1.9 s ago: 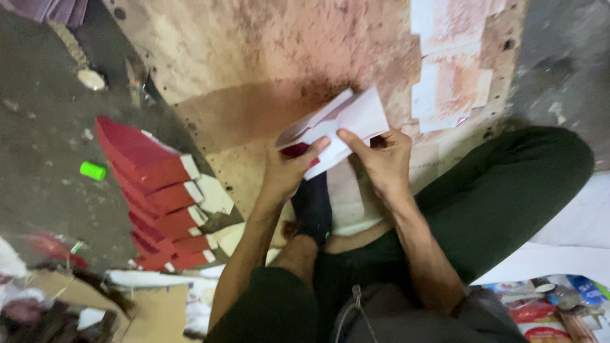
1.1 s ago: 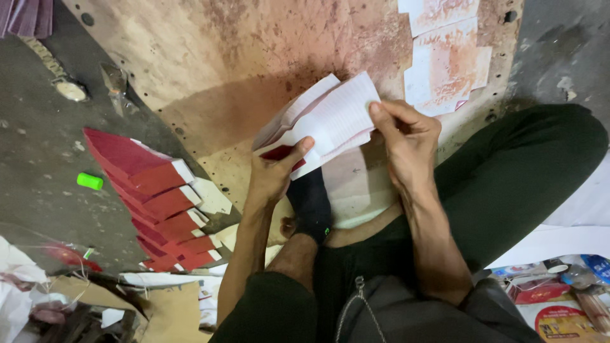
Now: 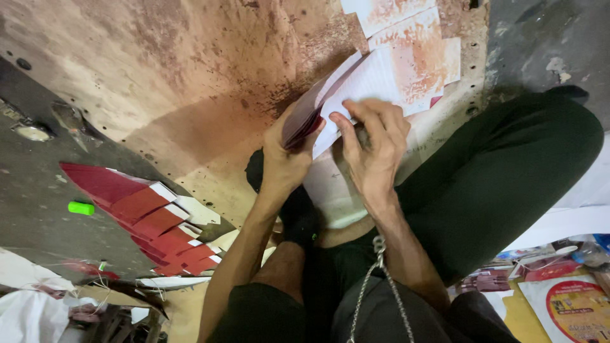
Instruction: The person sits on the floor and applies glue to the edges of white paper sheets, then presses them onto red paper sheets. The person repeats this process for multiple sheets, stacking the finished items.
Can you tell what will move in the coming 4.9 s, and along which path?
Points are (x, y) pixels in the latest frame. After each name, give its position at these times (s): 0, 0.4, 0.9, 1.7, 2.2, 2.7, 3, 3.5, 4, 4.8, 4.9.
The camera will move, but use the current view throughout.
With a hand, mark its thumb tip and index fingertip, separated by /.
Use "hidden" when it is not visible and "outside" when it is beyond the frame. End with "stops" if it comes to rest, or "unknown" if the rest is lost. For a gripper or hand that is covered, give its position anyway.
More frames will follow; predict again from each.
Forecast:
stack of white and red paper sheets: (341, 97) (324, 101) (312, 101) (310, 91) (306, 90) (303, 92) (305, 93) (316, 99) (319, 102) (319, 104) (306, 101)
round glue brush with wooden handle: hidden hidden hidden hidden hidden hidden hidden hidden hidden outside (388, 109)
left hand: (325, 122)/(319, 99) (296, 137)/(287, 124) (306, 164)/(314, 147) (319, 139)/(329, 100) (322, 138)/(329, 100) (324, 139)/(328, 104) (325, 138)/(329, 105) (325, 140)/(336, 97) (324, 146)/(338, 100) (313, 137)/(304, 116) (315, 140)/(303, 110)
right hand: (333, 116)/(350, 98) (332, 117)/(380, 76) (321, 117)/(354, 79) (357, 97)/(374, 82) (356, 71)/(362, 52) (350, 81)/(355, 65) (378, 71)/(378, 65) (351, 104)/(390, 67) outside outside (351, 113)/(378, 63)

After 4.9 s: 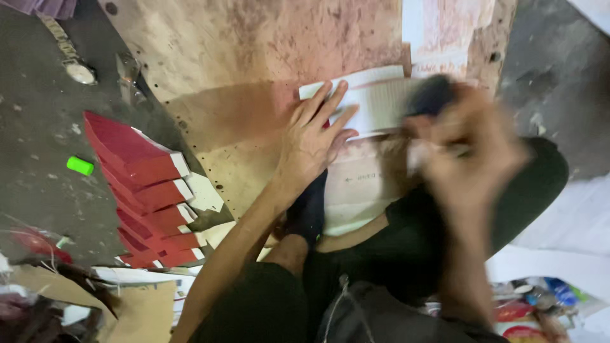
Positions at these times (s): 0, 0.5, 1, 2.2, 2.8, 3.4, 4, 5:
stack of white and red paper sheets: (357, 102) (360, 93) (351, 100) (367, 105) (354, 107) (356, 103) (356, 107) (366, 113)
round glue brush with wooden handle: (443, 110) (375, 120) (413, 107) (422, 139) (390, 97) (438, 103) (425, 111) (433, 124)
left hand: (354, 138)/(355, 108) (345, 133)/(334, 73) (343, 140)/(367, 114) (352, 139)/(341, 88) (341, 134)/(338, 89) (346, 145)/(371, 116) (353, 150)/(371, 125) (352, 143)/(350, 109)
right hand: (409, 109)/(446, 72) (358, 127)/(384, 99) (403, 123)/(427, 103) (398, 137)/(436, 115) (373, 105)/(404, 82) (416, 114)/(429, 94) (402, 121)/(426, 96) (413, 127)/(445, 114)

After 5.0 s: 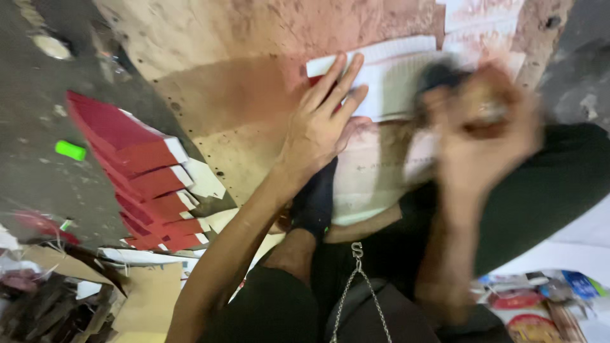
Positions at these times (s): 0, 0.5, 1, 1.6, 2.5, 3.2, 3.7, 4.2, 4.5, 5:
stack of white and red paper sheets: (381, 81) (396, 91) (387, 86) (400, 52) (330, 132) (301, 115) (293, 90) (314, 110) (315, 101) (310, 115)
round glue brush with wooden handle: (467, 95) outside stops
left hand: (363, 118)/(362, 77) (354, 98)/(373, 69) unknown
right hand: (439, 98)/(481, 82) (403, 119)/(459, 67) (384, 132)/(426, 64) (406, 100)/(443, 89) (334, 150)/(341, 147) (365, 152)/(356, 148) (348, 129)/(346, 113) (347, 127)/(344, 110) (345, 114)/(349, 96) (346, 107)/(340, 88)

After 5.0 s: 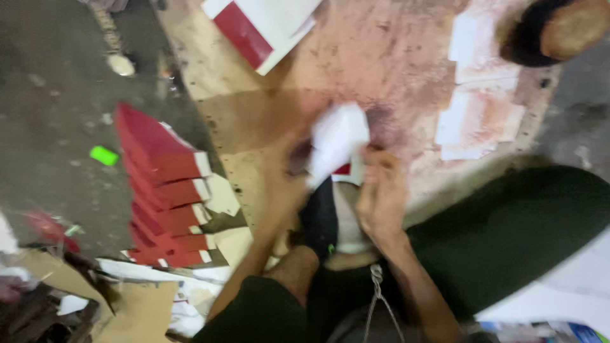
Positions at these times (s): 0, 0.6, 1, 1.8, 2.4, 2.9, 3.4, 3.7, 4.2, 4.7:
stack of white and red paper sheets: (334, 143) (340, 136) (334, 135) (337, 145) (339, 148) (335, 147) (335, 139) (313, 124) (327, 136) (320, 130)
left hand: (315, 133)/(310, 126) (319, 157)/(312, 133) (318, 151)/(317, 139) (311, 144)/(310, 124) (320, 162)/(304, 141) (312, 147)/(303, 130) (311, 145)/(309, 123) (311, 142)/(303, 128) (311, 152)/(307, 135) (300, 148)/(293, 135)
right hand: (368, 139)/(365, 122) (369, 158)/(366, 147) (366, 168)/(370, 152) (369, 151)/(368, 135) (369, 166)/(366, 150) (366, 157)/(366, 143) (362, 152)/(361, 134) (359, 157)/(361, 143) (360, 166)/(357, 146) (348, 158)/(349, 142)

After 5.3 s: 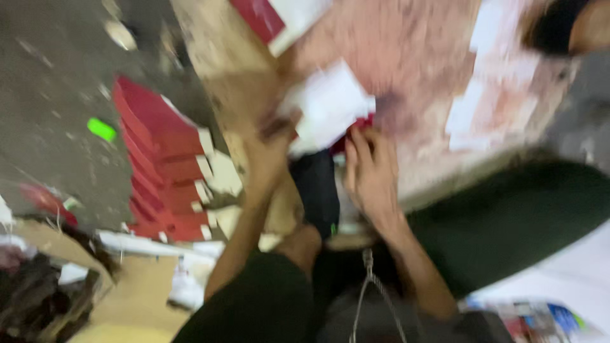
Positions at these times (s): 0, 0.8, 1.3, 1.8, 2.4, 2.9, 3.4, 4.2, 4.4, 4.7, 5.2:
stack of white and red paper sheets: (322, 110) (331, 129) (315, 109) (330, 127) (318, 132) (325, 121) (316, 114) (293, 96) (314, 120) (290, 101) (317, 107)
left hand: (322, 144)/(301, 126) (316, 139)/(305, 125) (294, 139)/(281, 125) (300, 122)/(294, 116) (310, 143)/(300, 125) (309, 136)/(300, 117) (308, 130)/(299, 117) (304, 124)/(288, 111) (304, 129)/(283, 113) (303, 137)/(290, 122) (308, 136)/(294, 123)
right hand: (358, 150)/(361, 133) (352, 158)/(353, 140) (378, 252)/(378, 228) (352, 148)/(351, 129) (358, 161)/(364, 146) (363, 159)/(372, 139) (355, 153)/(366, 133) (348, 146)/(350, 129) (346, 149)/(349, 126) (342, 161)/(348, 140) (345, 155)/(354, 134)

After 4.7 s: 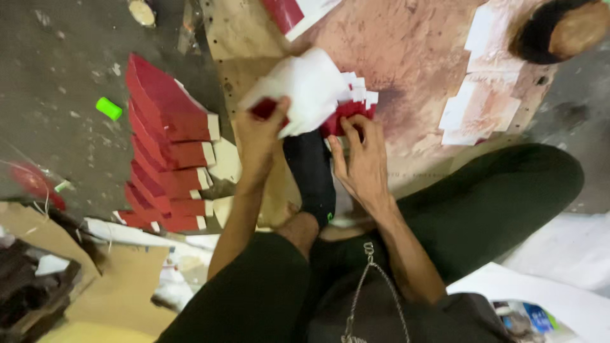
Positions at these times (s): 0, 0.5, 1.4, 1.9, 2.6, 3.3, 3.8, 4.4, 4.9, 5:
stack of white and red paper sheets: (297, 93) (322, 102) (302, 88) (308, 100) (330, 135) (306, 107) (325, 114) (324, 112) (342, 129) (342, 129)
stack of white and red paper sheets: (299, 14) (299, 14) (299, 14) (299, 14) (299, 14) (299, 14) (299, 14) (299, 14) outside outside
left hand: (308, 128)/(295, 114) (311, 129)/(299, 116) (310, 100)/(305, 86) (300, 116)/(292, 118) (316, 118)/(304, 104) (308, 114)/(298, 112) (325, 132)/(312, 117) (335, 155)/(335, 119) (308, 14)/outside (301, 27)/(274, 2)
right hand: (344, 152)/(351, 133) (347, 147)/(357, 127) (352, 142)/(372, 120) (341, 148)/(355, 133) (352, 136)/(354, 118) (346, 147)/(350, 135) (350, 144)/(347, 133) (343, 99)/(351, 80) (339, 7)/outside (340, 27)/outside

